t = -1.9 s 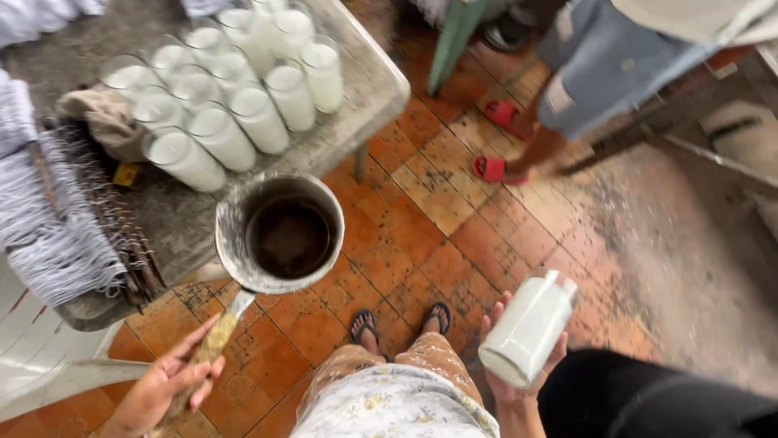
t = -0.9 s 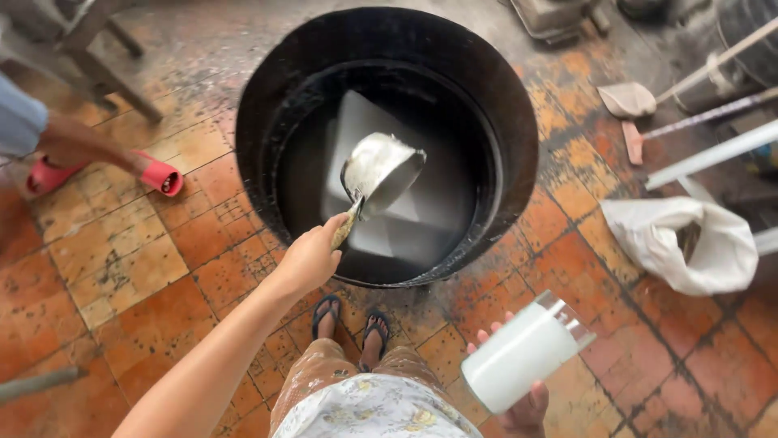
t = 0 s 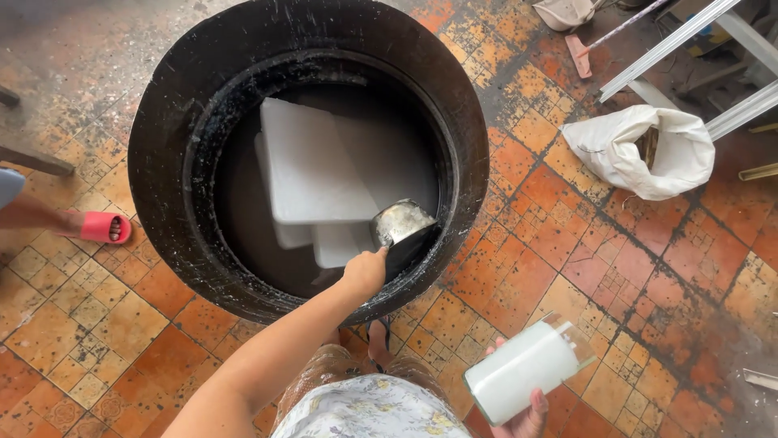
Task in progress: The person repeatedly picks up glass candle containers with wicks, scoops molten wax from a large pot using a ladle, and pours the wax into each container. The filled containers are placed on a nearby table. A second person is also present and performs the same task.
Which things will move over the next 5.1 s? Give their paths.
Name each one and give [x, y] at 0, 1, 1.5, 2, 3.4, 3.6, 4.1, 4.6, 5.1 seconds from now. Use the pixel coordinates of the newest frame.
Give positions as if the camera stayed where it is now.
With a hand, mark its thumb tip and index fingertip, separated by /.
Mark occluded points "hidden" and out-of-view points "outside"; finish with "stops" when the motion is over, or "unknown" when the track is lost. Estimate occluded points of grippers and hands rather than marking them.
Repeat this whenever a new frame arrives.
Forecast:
metal ladle with wooden handle: [404, 227] [301, 205] [267, 203] [279, 196] [306, 213] [307, 213] [311, 216] [317, 219] [322, 197]
glass container with white candle: [528, 370] [437, 286] [392, 270] [388, 268] [383, 275] [383, 274] [385, 274] [389, 276] [398, 285]
left hand: [366, 273]/[384, 247] [226, 373]/[224, 308] [208, 427]/[194, 350] outside/[191, 373] outside/[187, 416] outside/[188, 415] outside/[195, 417] outside/[198, 419] outside/[212, 389]
right hand: [539, 391]/[528, 340] [400, 317]/[438, 258] [361, 303]/[400, 244] [357, 302]/[398, 242] [348, 311]/[389, 241] [351, 311]/[388, 241] [352, 310]/[391, 241] [354, 308]/[389, 242] [360, 313]/[397, 246]

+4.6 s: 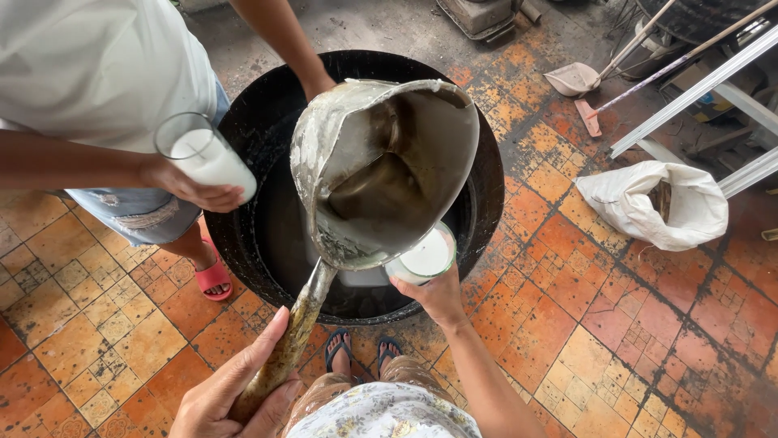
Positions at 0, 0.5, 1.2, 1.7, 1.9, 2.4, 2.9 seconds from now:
metal ladle with wooden handle: [382, 175] [382, 167] [414, 187] [397, 250] [382, 244] [362, 232] [345, 268]
glass container with white candle: [422, 254] [429, 265] [456, 304] [454, 305] [452, 304] [459, 296] [452, 298]
left hand: [296, 381]/[283, 314] [292, 387]/[284, 311] [361, 279]/[355, 247] [338, 311]/[364, 283] [332, 329]/[345, 288] [314, 357]/[313, 307] [319, 393]/[310, 353]
right hand: [392, 279]/[423, 228] [396, 285]/[429, 233] [424, 319]/[466, 274] [423, 318]/[462, 273] [419, 317]/[458, 271] [431, 321]/[460, 276] [426, 327]/[456, 270]

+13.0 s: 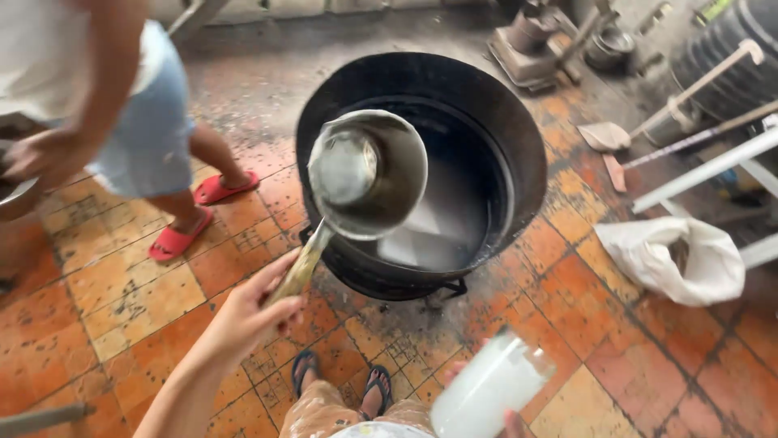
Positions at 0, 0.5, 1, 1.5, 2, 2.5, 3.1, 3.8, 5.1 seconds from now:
metal ladle with wooden handle: [367, 175] [448, 172] [467, 196] [471, 216] [470, 168] [450, 88] [450, 67] [467, 72] [476, 76]
glass container with white candle: [491, 389] [513, 399] [527, 404] [517, 354] [504, 329] [491, 206] [469, 181] stops
left hand: [298, 301]/[300, 251] [425, 204]/[426, 192] [433, 216]/[440, 207] [420, 235]/[442, 226] [419, 184]/[427, 175] [367, 163]/[372, 137] [363, 193]/[357, 151] [371, 197]/[371, 144] [373, 198]/[379, 144]

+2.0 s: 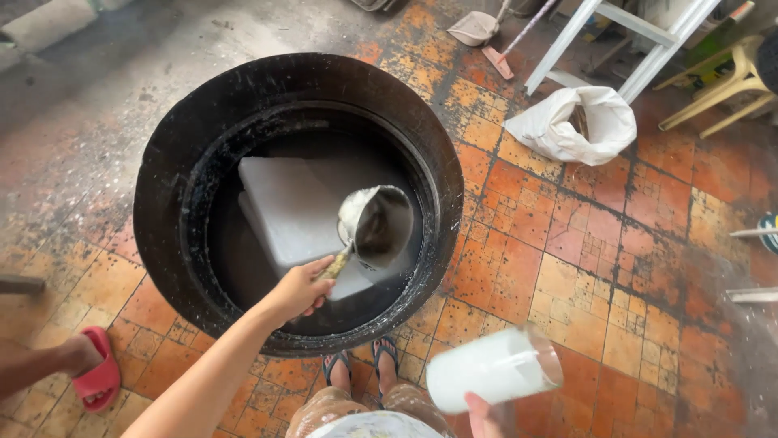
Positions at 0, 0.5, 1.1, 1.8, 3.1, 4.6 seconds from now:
metal ladle with wooden handle: [376, 225] [300, 199] [284, 196] [310, 201] [324, 193] [324, 253]
glass container with white candle: [492, 370] [422, 285] [384, 272] [382, 271] [384, 264] [417, 314]
left hand: [331, 283]/[333, 256] [252, 376]/[239, 316] outside/[227, 386] outside/[237, 393] outside/[249, 385] [301, 354]/[292, 317]
right hand: [470, 396]/[496, 353] [393, 317]/[411, 271] [359, 312]/[373, 261] [355, 308]/[368, 255] [357, 301]/[373, 247] [389, 335]/[410, 279]

